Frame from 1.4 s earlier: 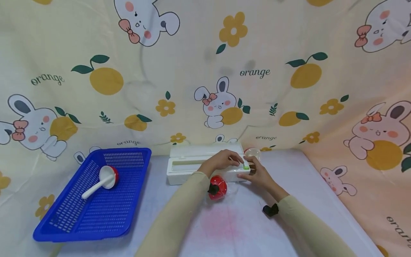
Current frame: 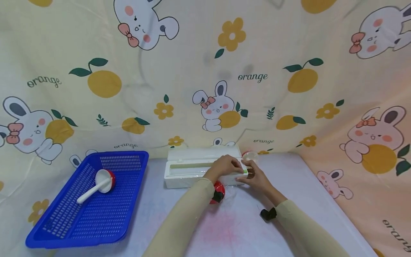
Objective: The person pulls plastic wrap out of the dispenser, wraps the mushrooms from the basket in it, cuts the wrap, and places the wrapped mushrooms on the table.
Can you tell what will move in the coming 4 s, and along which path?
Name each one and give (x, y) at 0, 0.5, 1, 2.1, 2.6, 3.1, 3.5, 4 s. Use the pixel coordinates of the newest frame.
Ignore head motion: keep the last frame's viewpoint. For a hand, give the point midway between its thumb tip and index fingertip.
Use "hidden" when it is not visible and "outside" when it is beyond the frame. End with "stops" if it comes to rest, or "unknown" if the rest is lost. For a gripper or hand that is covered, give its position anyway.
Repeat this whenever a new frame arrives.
green cutter slider: (245, 171) (244, 172) (242, 172) (217, 172) (208, 173) (193, 174) (179, 174) (172, 175)
left hand: (246, 171) (245, 172) (243, 172) (218, 172) (209, 173) (195, 173) (180, 174) (173, 175)

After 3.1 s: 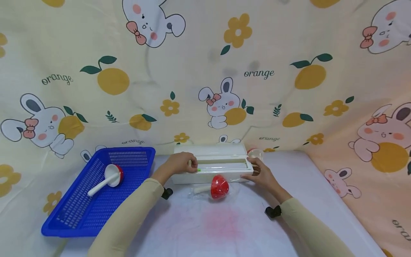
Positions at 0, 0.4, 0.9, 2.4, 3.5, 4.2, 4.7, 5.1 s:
green cutter slider: (198, 171) (185, 170) (178, 171) hidden (174, 171) stops
clear plastic wrap sheet: (228, 189) (228, 189) (228, 189) (228, 189) (222, 186) (222, 195) (222, 192) (219, 191)
left hand: (200, 170) (186, 171) (179, 171) (187, 173) (198, 184) (206, 192) stops
right hand: (248, 167) (248, 167) (248, 167) (248, 167) (248, 176) (243, 186) (242, 188) (233, 191)

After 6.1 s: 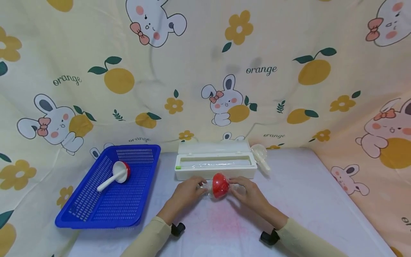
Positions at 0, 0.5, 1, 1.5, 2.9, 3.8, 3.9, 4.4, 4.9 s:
left hand: (211, 188) (209, 189) (208, 192) (207, 190) (206, 191) (210, 192) (210, 192) (211, 198) (212, 200)

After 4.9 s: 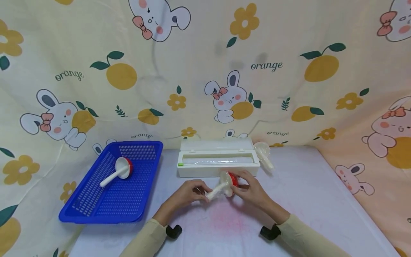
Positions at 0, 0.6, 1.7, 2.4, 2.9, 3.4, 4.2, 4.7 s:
red-capped toy mushroom: (224, 186) (222, 189) (218, 194) (212, 176) (215, 173) (216, 173) (227, 171) (244, 164)
clear plastic wrap sheet: (222, 188) (221, 191) (217, 196) (212, 178) (215, 175) (216, 175) (229, 173) (245, 166)
left hand: (214, 197) (214, 182) (216, 181) (207, 168) (208, 166) (209, 167) (215, 171) (204, 169)
right hand: (233, 179) (231, 182) (227, 189) (230, 187) (224, 192) (224, 192) (240, 189) (255, 183)

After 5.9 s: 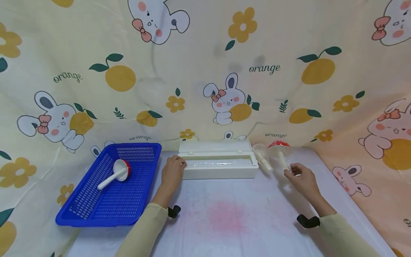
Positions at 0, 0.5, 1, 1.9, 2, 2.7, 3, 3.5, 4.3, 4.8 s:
red-capped toy mushroom: (281, 153) (287, 154) (287, 154) (290, 153) stops
clear plastic wrap sheet: (281, 155) (288, 156) (287, 157) (290, 154) (291, 153) (292, 156) stops
clear plastic wrap sheet: (216, 163) (216, 163) (216, 163) (218, 161) (217, 161) (216, 160) (217, 160) (217, 160) (217, 157) (217, 155)
left hand: (190, 164) (188, 162) (191, 163) (189, 158) (189, 158) (189, 158) (189, 158) (189, 158) (189, 153) (188, 146)
right hand: (290, 170) (296, 168) (295, 169) (295, 162) (291, 161) (249, 159) (246, 160) (246, 161) (249, 154) (251, 149)

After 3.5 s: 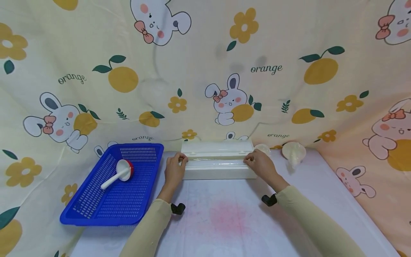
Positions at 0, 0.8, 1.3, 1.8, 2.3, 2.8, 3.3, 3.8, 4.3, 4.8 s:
clear plastic wrap sheet: (217, 160) (218, 157) (218, 154) (218, 151) (218, 147) (218, 144) (218, 140) (218, 136) (219, 134) (220, 143)
left hand: (191, 158) (191, 153) (190, 146) (190, 140) (188, 132) (187, 125) (185, 119) (183, 113) (182, 111) (180, 120)
right hand: (248, 162) (251, 154) (253, 149) (254, 143) (257, 137) (259, 130) (261, 123) (263, 117) (265, 114) (269, 129)

